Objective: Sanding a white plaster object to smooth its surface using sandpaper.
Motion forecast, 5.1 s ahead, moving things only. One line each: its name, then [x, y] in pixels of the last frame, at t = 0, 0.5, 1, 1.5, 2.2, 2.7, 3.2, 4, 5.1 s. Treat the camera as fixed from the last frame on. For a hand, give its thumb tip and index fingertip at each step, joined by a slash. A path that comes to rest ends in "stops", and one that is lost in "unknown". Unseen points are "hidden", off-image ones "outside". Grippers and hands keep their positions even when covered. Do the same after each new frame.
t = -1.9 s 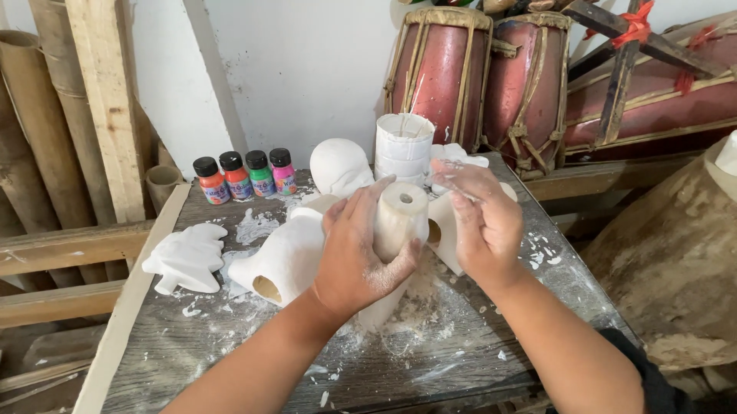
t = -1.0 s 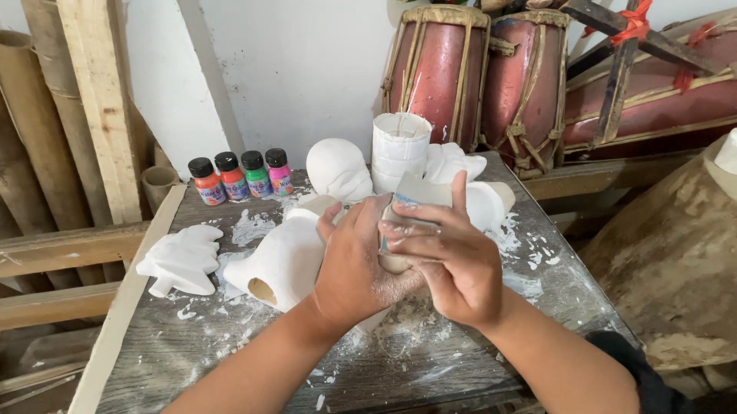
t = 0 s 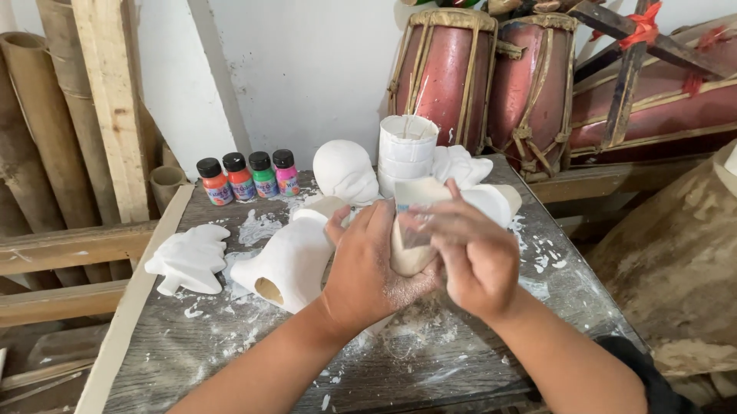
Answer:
piece of sandpaper with blue print: [417, 209] [412, 208] [418, 205] [426, 196] [426, 202] [416, 208] [436, 192] [429, 189] [417, 202]
left hand: [436, 269]/[400, 219] [442, 278]/[405, 222] [444, 276]/[410, 222] [446, 273]/[411, 219] [447, 279]/[414, 224] [438, 265]/[403, 204] [439, 262]/[405, 207] [440, 265]/[407, 213] [441, 269]/[407, 222]
right hand: [439, 234]/[411, 230] [433, 245]/[406, 248] [435, 241]/[410, 238] [449, 216]/[424, 216] [441, 230]/[421, 223] [431, 246]/[406, 247] [446, 209]/[421, 210] [442, 208]/[417, 217] [429, 233]/[412, 233]

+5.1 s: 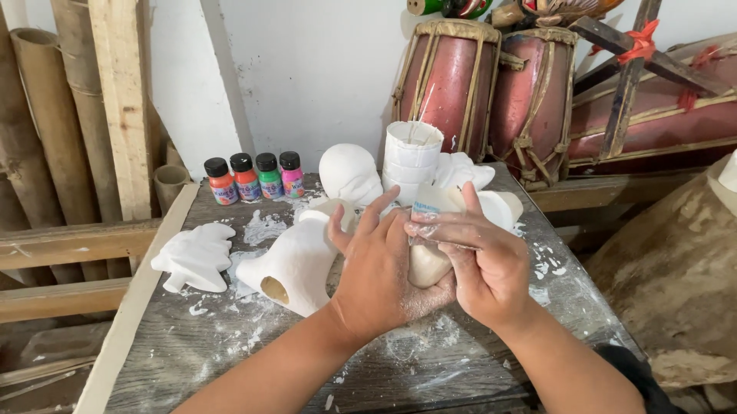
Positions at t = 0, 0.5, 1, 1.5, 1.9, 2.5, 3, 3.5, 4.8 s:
off-white plaster piece with a hole in its top: [425, 265] [427, 269] [427, 257] [427, 261] [427, 259] [427, 262] [424, 262] [425, 255] [406, 252]
piece of sandpaper with blue print: [430, 207] [433, 211] [436, 202] [435, 206] [432, 209] [431, 205] [425, 204] [425, 202] [440, 184]
left hand: [449, 274]/[417, 227] [461, 291]/[421, 222] [449, 272]/[417, 220] [454, 276]/[416, 224] [452, 272]/[415, 219] [454, 276]/[411, 223] [455, 274]/[409, 230] [451, 268]/[403, 233] [443, 256]/[408, 191]
right hand: [441, 237]/[424, 238] [440, 255]/[426, 250] [455, 216]/[440, 201] [447, 234]/[433, 226] [450, 215]/[435, 206] [454, 239]/[442, 240] [449, 244]/[434, 232] [453, 217]/[430, 208] [440, 207]/[429, 191]

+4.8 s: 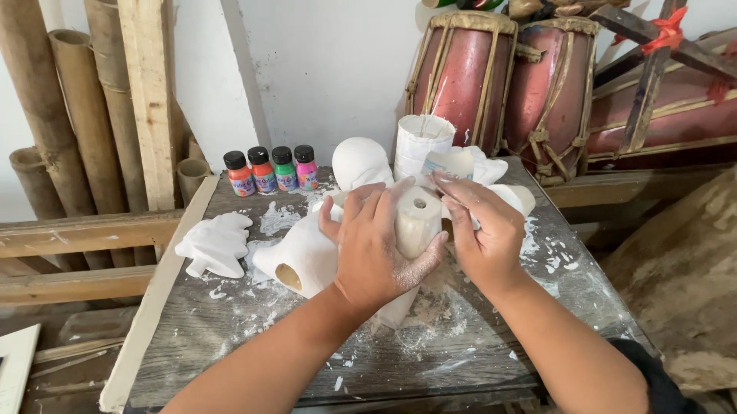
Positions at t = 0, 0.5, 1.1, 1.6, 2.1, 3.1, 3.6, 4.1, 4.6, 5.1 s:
piece of sandpaper with blue print: [447, 174] [439, 161] [432, 179] [432, 215] [433, 183] [440, 175] [430, 189] [427, 217] [433, 177] [425, 193]
left hand: [448, 243]/[414, 179] [448, 244]/[411, 193] [449, 244]/[413, 195] [448, 250]/[416, 192] [446, 245]/[412, 196] stops
right hand: [446, 195]/[436, 180] [436, 205]/[426, 198] [443, 202]/[434, 202] [443, 222]/[427, 224] [448, 202]/[440, 202] [463, 198]/[447, 200] [455, 198]/[441, 210] [441, 225]/[430, 237] [452, 199]/[437, 205] [452, 202]/[436, 212]

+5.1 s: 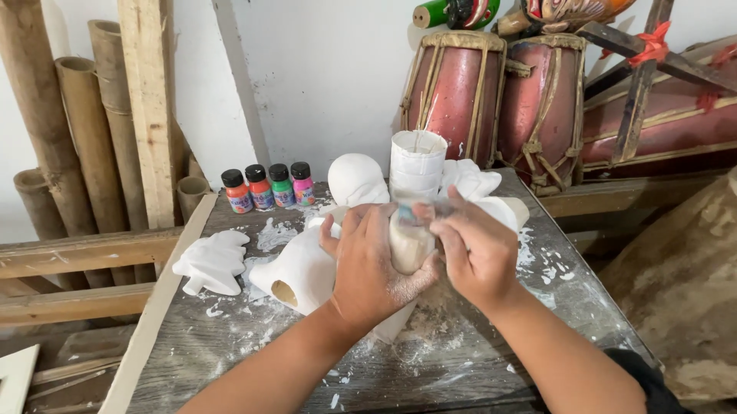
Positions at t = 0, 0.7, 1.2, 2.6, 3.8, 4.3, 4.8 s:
piece of sandpaper with blue print: [412, 209] [421, 191] [418, 200] [412, 218] [416, 213] [419, 216] [431, 185]
right hand: [438, 218]/[424, 228] [437, 216]/[428, 216] [440, 211]/[429, 219] [434, 227]/[426, 236] [437, 221]/[427, 227] [441, 225]/[430, 228] [457, 215]/[437, 206]

